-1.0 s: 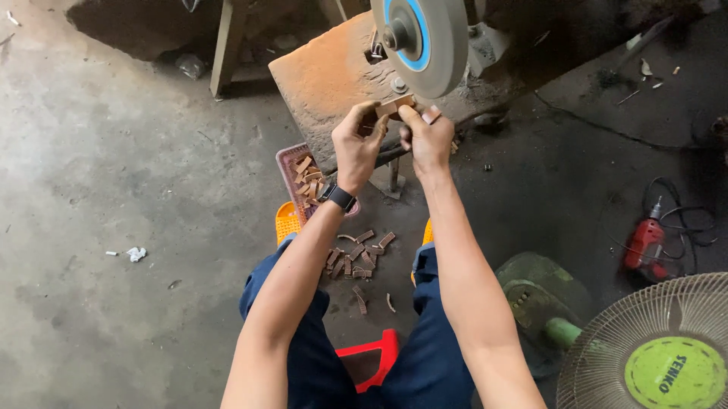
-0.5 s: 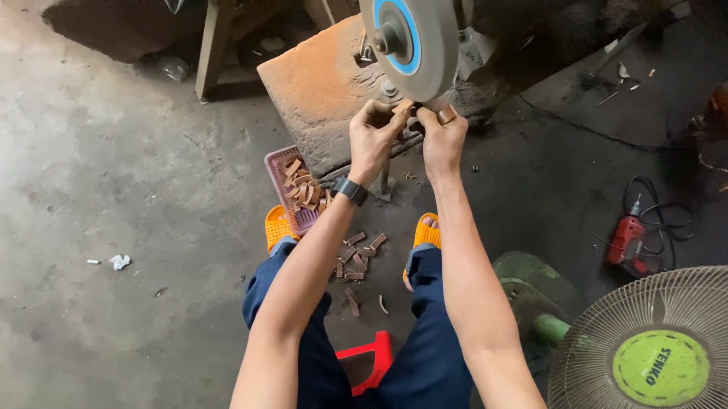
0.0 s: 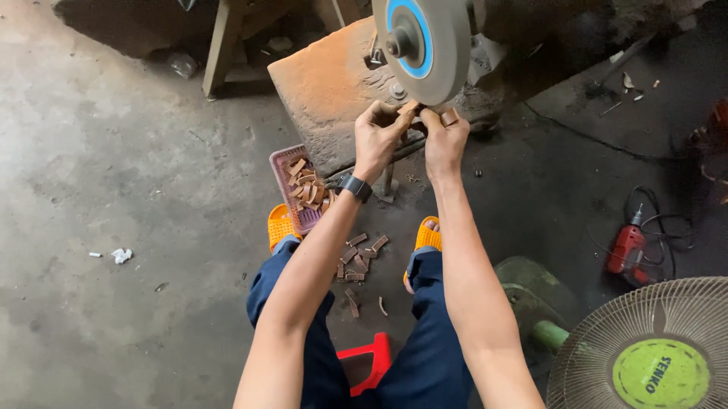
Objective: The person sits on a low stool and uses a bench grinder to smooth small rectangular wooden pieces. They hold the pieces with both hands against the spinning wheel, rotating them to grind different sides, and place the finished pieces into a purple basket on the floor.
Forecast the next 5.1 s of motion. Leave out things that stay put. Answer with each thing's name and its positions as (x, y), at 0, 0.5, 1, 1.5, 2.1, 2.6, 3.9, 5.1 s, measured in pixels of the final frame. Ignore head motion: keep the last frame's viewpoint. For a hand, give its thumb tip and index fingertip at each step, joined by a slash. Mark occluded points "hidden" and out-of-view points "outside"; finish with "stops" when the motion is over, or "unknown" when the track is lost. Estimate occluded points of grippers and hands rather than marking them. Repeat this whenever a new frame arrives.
small curved wooden piece: (409, 107) (415, 111) (413, 110) (396, 148) hidden hidden hidden hidden
handful of brown wooden pieces: (365, 250) (365, 250) (365, 250) (365, 250) (365, 250) (365, 250) hidden (367, 228)
left hand: (411, 111)/(400, 113) (416, 112)/(408, 114) (411, 113)/(403, 115) (380, 174)/(385, 165) (351, 197)/(335, 184) (311, 200)/(315, 199) (293, 220)/(294, 212) (325, 209)/(310, 208)
right hand: (425, 113)/(421, 108) (425, 114)/(424, 103) (420, 112)/(421, 101) (393, 147)/(398, 146) (356, 209)/(355, 205) (352, 211)/(354, 209) (364, 229)/(363, 228) (367, 232)/(373, 231)

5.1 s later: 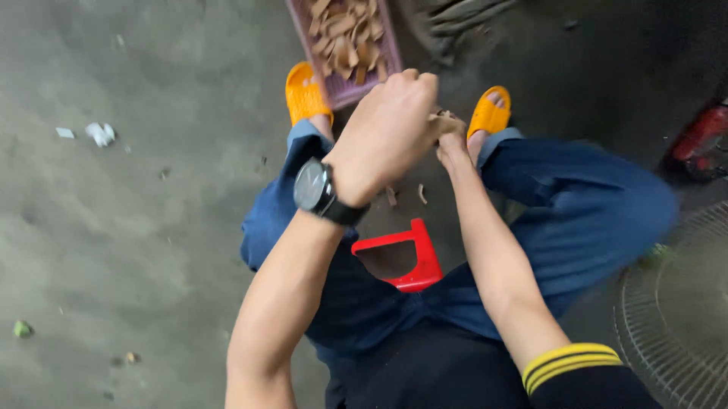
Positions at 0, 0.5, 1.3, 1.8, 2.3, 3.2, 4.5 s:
handful of brown wooden pieces: (447, 118) outside hidden hidden hidden hidden hidden
left hand: (448, 122)/(421, 114) (483, 86)/(504, 85) outside/(716, 36) outside outside outside outside
right hand: (433, 114)/(444, 115) (478, 153)/(500, 110) outside outside outside outside outside

